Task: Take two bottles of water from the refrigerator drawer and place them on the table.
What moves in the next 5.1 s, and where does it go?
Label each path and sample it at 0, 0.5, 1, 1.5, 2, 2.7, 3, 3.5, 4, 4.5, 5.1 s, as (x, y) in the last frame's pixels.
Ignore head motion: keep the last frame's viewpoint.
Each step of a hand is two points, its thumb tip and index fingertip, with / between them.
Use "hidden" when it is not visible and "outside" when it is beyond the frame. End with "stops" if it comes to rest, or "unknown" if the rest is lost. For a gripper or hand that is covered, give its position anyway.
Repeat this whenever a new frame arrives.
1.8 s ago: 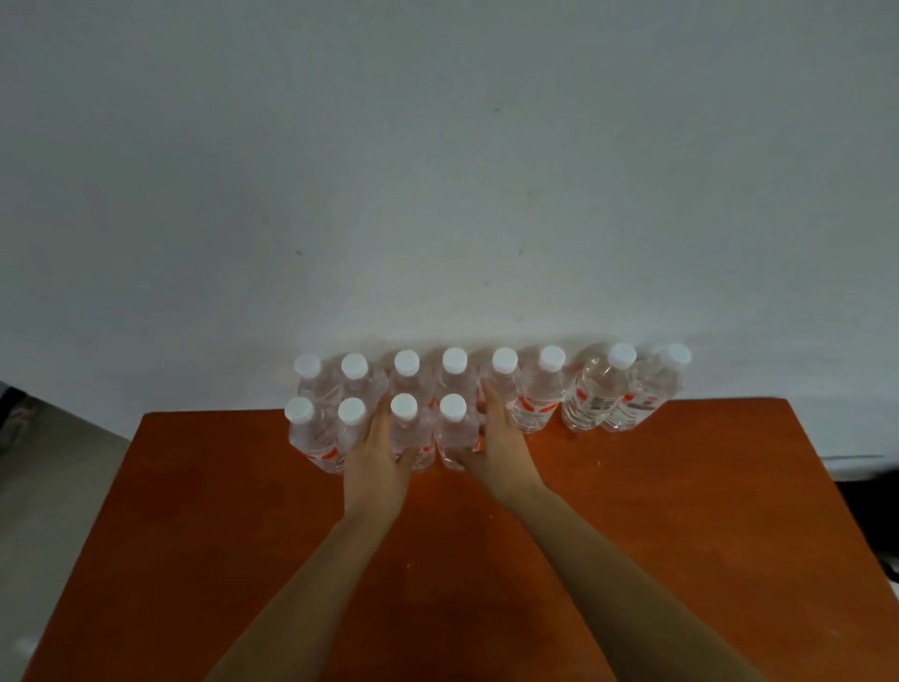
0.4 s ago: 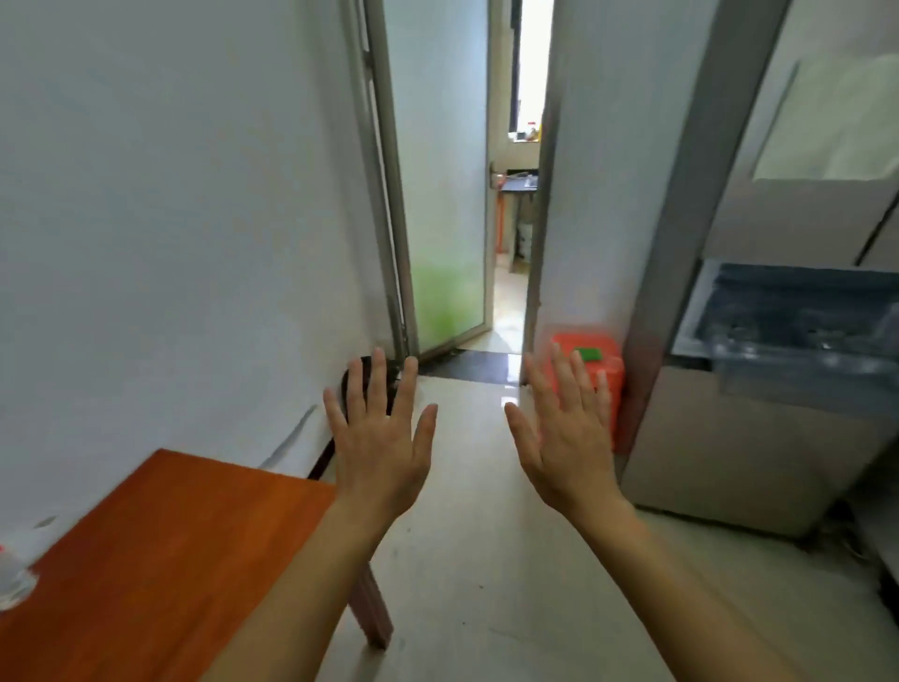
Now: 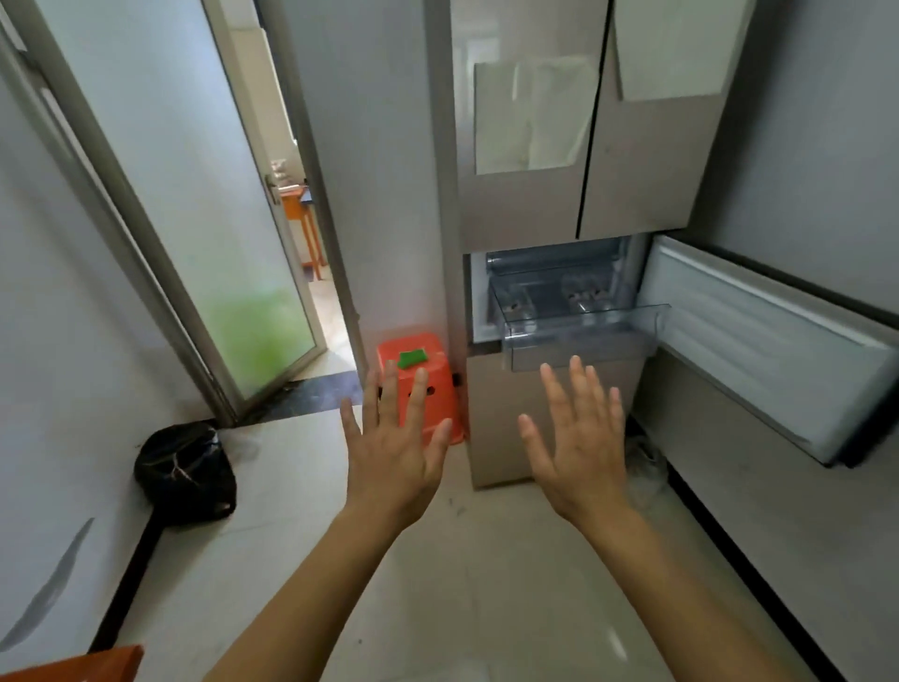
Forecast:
clear water bottle with white cap: (576, 297) (576, 297) (576, 297) (576, 297) (576, 297) (576, 282) (573, 287) (560, 294) (558, 281) (523, 268) (347, 554)
clear water bottle with white cap: (597, 294) (597, 294) (597, 294) (597, 294) (597, 294) (608, 281) (616, 277) (612, 292) (594, 274) (557, 248) (386, 438)
left hand: (445, 417)/(417, 370) (540, 299)/(526, 271) (603, 283)/(586, 267) (603, 299)/(590, 292) (587, 316)/(589, 312) (586, 300)/(577, 290) (579, 285)/(574, 276) (578, 304)/(552, 289) (572, 290)/(546, 274) (537, 274)/(506, 257) (368, 539)/(264, 564)
right hand: (529, 419)/(550, 368) (595, 311)/(611, 285) (652, 279)/(659, 262) (630, 295)/(625, 284) (611, 317)/(605, 312) (607, 308)/(601, 299) (611, 282)/(613, 271) (604, 307)/(606, 289) (592, 293)/(587, 273) (546, 271)/(539, 239) (373, 479)/(329, 414)

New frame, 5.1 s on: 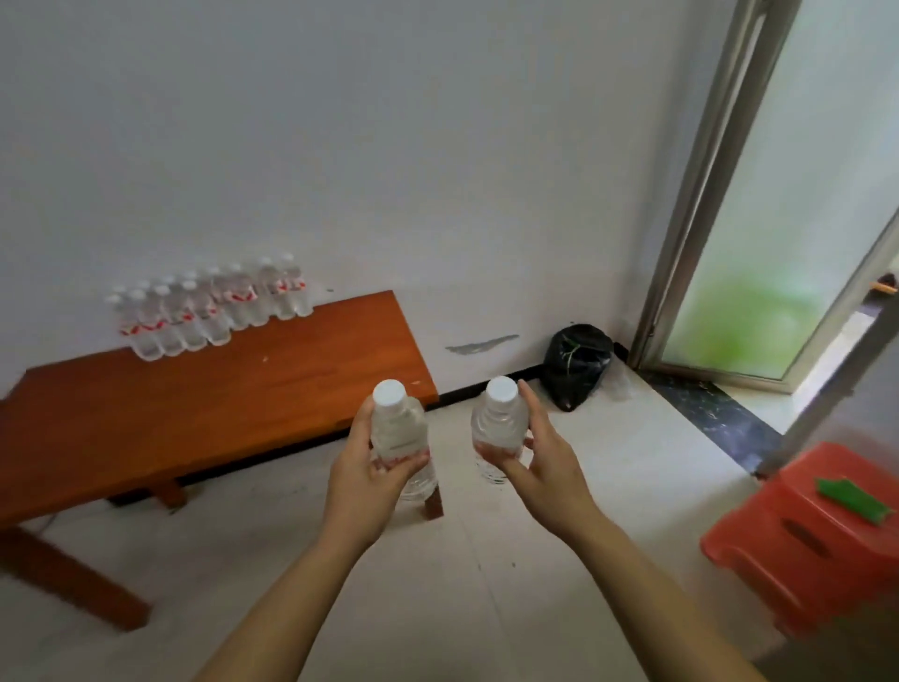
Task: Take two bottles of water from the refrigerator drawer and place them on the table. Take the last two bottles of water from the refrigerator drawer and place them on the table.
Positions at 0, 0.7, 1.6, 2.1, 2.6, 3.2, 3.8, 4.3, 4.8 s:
clear water bottle with white cap: (402, 439) (250, 332) (217, 290) (223, 295) (217, 290) (208, 273) hidden hidden hidden
clear water bottle with white cap: (499, 427) (301, 312) (249, 272) (241, 289) (234, 285) (225, 268) hidden hidden hidden
left hand: (429, 457)/(385, 390) (273, 346)/(240, 314) (231, 300)/(210, 282) (231, 307)/(221, 293) (223, 303)/(207, 288) (251, 271)/(249, 261) (384, 252)/(393, 229) (651, 417)/(687, 374) outside
right hand: (482, 443)/(520, 378) (301, 335)/(322, 289) (255, 294)/(262, 273) (251, 310)/(256, 291) (239, 306)/(250, 285) (289, 268)/(302, 256) (430, 281)/(464, 259) (731, 502)/(863, 527) outside

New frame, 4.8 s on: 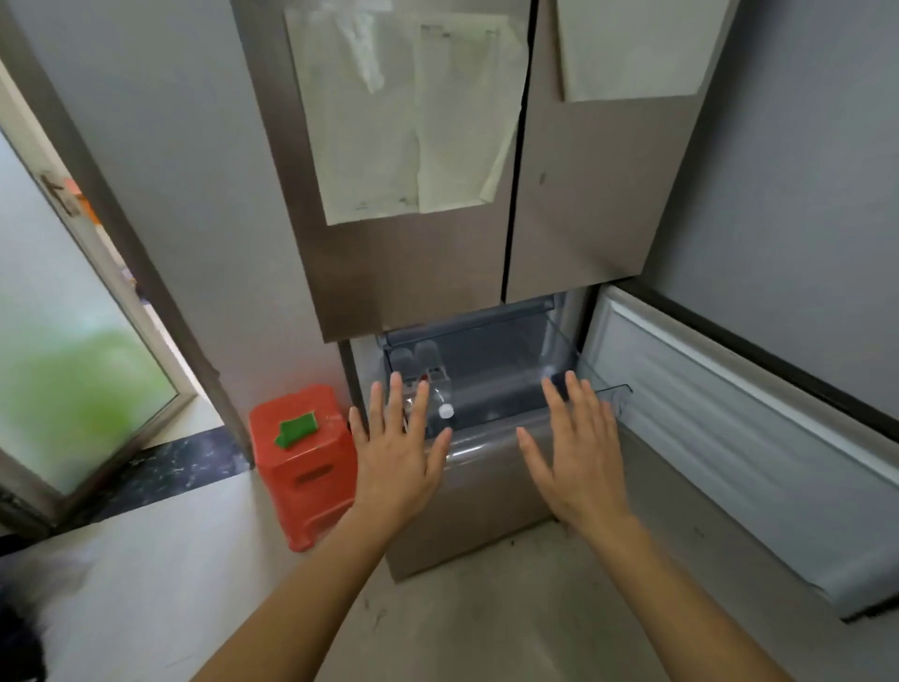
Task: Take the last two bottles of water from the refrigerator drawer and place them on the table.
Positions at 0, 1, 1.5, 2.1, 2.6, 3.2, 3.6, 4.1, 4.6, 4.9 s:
clear water bottle with white cap: (407, 382) (407, 382) (415, 385) (412, 400) (424, 377) (462, 392) (453, 390) (390, 360) outside hidden
clear water bottle with white cap: (435, 380) (435, 380) (469, 386) (489, 390) (498, 358) (516, 376) (512, 371) (452, 328) (314, 509) outside
left hand: (444, 427)/(420, 381) (444, 411)/(417, 392) (456, 410)/(441, 396) (451, 428)/(432, 413) (447, 386)/(443, 387) (489, 379)/(465, 363) (483, 384)/(446, 355) (439, 341)/(382, 320) (318, 602)/outside unknown
right hand: (524, 430)/(550, 377) (461, 417)/(436, 394) (492, 410)/(477, 402) (528, 423)/(506, 409) (507, 362)/(508, 356) (504, 374)/(519, 348) (503, 378)/(517, 342) (451, 341)/(455, 284) (334, 545)/(281, 454) outside

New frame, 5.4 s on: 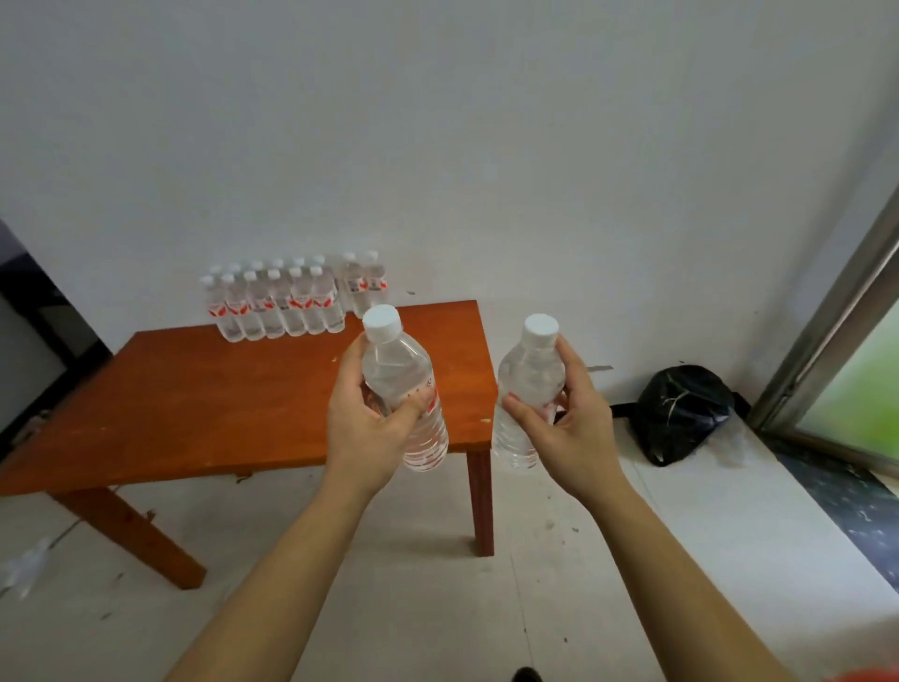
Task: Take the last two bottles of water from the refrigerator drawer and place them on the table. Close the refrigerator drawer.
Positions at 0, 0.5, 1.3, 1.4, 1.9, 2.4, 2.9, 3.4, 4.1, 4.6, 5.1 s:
clear water bottle with white cap: (403, 388) (374, 307) (357, 308) (359, 308) (360, 309) (357, 314) (357, 314) hidden hidden hidden hidden
clear water bottle with white cap: (530, 391) (458, 285) (394, 295) (390, 297) (377, 296) (376, 301) (376, 301) hidden hidden hidden hidden
left hand: (433, 389)/(387, 329) (399, 287)/(365, 250) (355, 286)/(345, 273) (356, 287)/(348, 273) (352, 290)/(346, 274) (340, 226)/(329, 216) (395, 174)/(385, 157) (515, 212)/(517, 178) outside outside unknown
right hand: (504, 397)/(546, 330) (442, 282)/(463, 243) (380, 291)/(390, 271) (380, 294)/(386, 274) (372, 290)/(376, 274) (380, 221)/(391, 208) (450, 180)/(470, 160) (556, 248)/(596, 209) unknown

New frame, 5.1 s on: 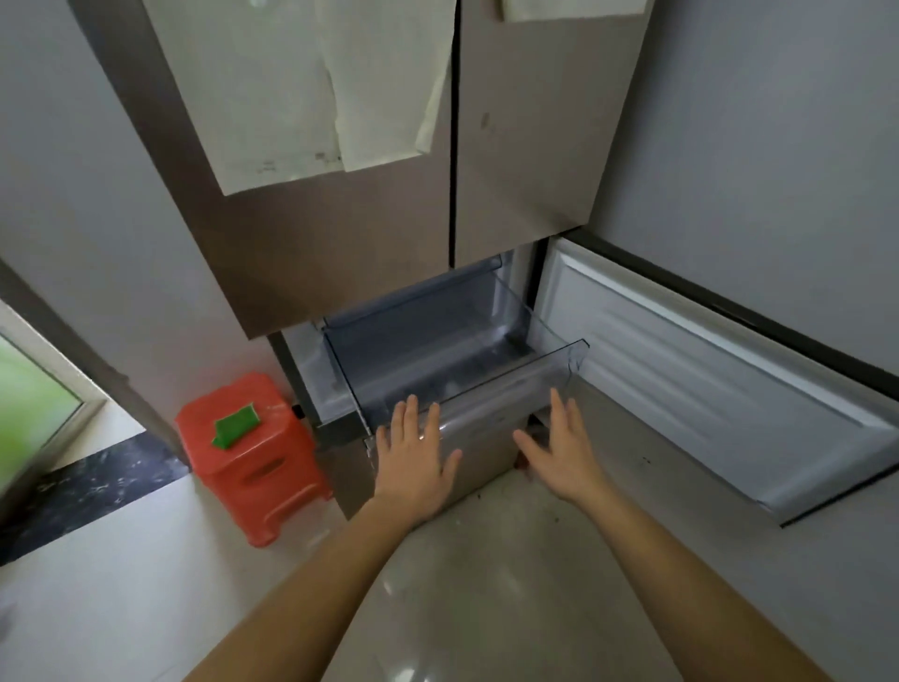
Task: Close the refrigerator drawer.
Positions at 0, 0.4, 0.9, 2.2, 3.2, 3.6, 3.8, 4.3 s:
clear plastic refrigerator drawer: (447, 359) (447, 359) (456, 342) (427, 318) stops
refrigerator compartment door with white lining: (709, 373) (709, 373) (709, 373) (709, 373) (689, 381) (667, 392) (650, 402) (535, 412)
left hand: (458, 445)/(432, 399) (465, 433)/(443, 387) (459, 384)/(453, 406) (410, 346)/(387, 336) (677, 343)/(695, 311) (701, 346)/(686, 318) (719, 386)/(680, 355) (563, 430)/(552, 411)
right hand: (515, 431)/(556, 388) (513, 385)/(533, 381) (506, 348)/(509, 346) (464, 322)/(459, 294) (786, 328)/(804, 329) (790, 360)/(767, 348) (756, 384)/(731, 368) (590, 415)/(607, 382)

